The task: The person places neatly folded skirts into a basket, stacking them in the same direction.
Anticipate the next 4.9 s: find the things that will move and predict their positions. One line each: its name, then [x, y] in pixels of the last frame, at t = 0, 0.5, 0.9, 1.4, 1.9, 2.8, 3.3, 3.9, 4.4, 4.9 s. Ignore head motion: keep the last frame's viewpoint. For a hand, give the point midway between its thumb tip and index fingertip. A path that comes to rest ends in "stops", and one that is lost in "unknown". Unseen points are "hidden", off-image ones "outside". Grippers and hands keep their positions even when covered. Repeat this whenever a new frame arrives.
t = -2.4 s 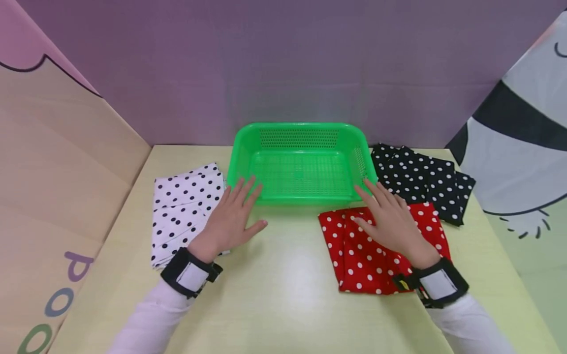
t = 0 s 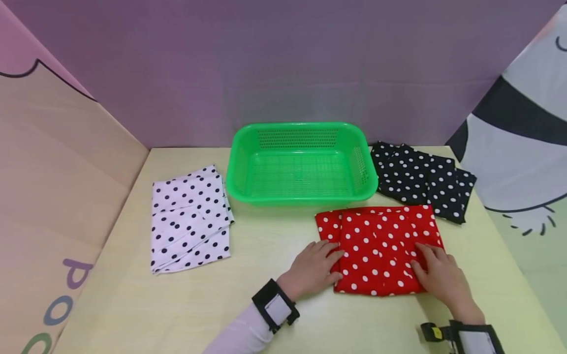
red polka-dot skirt: [381, 251] [362, 252] [345, 252] [324, 252] [308, 252] [303, 251] [304, 252] [303, 251] [305, 253] [307, 254]
left hand: [343, 263] [324, 259] [307, 260] [286, 260] [272, 261] [261, 250] stops
right hand: [417, 257] [401, 258] [385, 258] [363, 258] [348, 258] [354, 244] [353, 246] [346, 244] [347, 243] [354, 250]

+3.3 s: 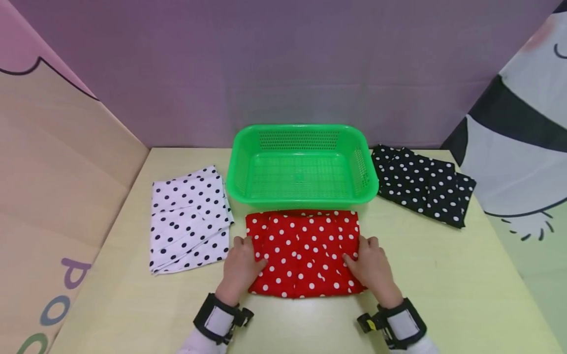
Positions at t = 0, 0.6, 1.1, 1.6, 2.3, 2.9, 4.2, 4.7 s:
red polka-dot skirt: [304, 254] [303, 253] [304, 255] [307, 256] [310, 235] [307, 214] [306, 169] [305, 155]
left hand: [260, 252] [263, 250] [263, 252] [263, 253] [264, 238] [263, 216] [263, 167] [264, 154]
right hand: [353, 249] [346, 247] [347, 246] [354, 252] [361, 233] [358, 209] [352, 160] [348, 146]

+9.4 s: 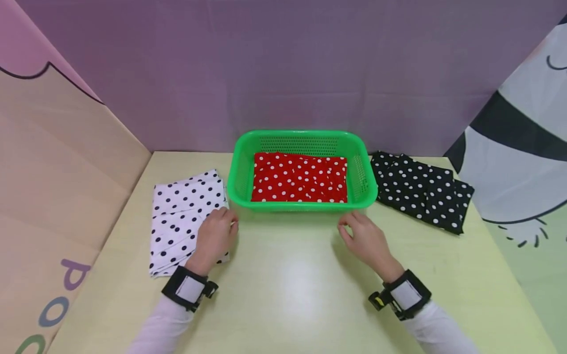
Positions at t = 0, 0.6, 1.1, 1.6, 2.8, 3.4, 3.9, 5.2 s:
white polka-dot skirt: [188, 222] [188, 222] [193, 223] [194, 228] [212, 250] [227, 260] [240, 264] [274, 264]
left hand: [237, 222] [202, 218] [194, 221] [191, 223] [204, 245] [222, 258] [232, 261] [239, 272]
right hand: [341, 226] [337, 234] [337, 236] [330, 241] [295, 255] [268, 270] [274, 275] [311, 270]

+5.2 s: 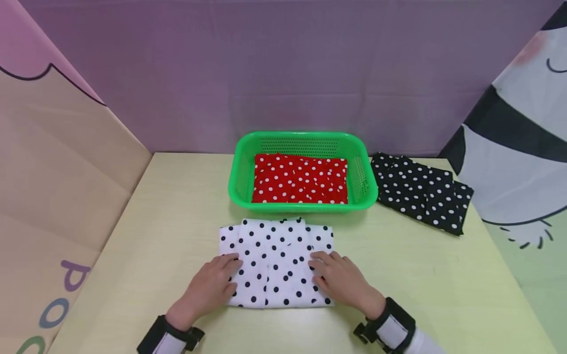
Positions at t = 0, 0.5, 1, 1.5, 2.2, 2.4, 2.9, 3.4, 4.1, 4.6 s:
white polka-dot skirt: [276, 265] [290, 263] [299, 261] stops
left hand: [240, 273] [254, 274] [264, 272] [268, 266] [261, 252] [262, 253] [261, 254] [261, 253] [261, 257] [259, 257]
right hand: [312, 271] [325, 270] [335, 269] [339, 264] [354, 251] [353, 252] [353, 252] [349, 253] stops

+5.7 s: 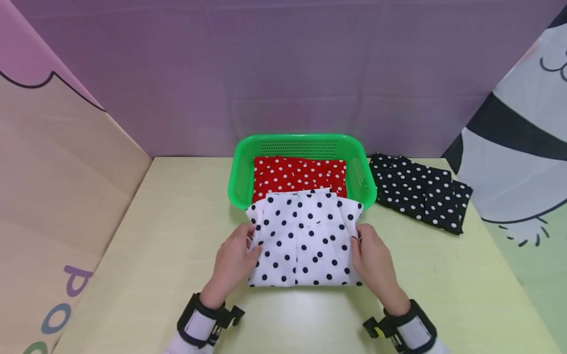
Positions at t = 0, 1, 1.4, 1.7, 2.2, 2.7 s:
white polka-dot skirt: [304, 240] [305, 210] [307, 199] [308, 192] [305, 179] [304, 166]
left hand: [260, 239] [261, 207] [262, 195] [263, 189] [261, 176] [262, 162]
right hand: [355, 235] [354, 203] [354, 192] [354, 184] [351, 167] [348, 156]

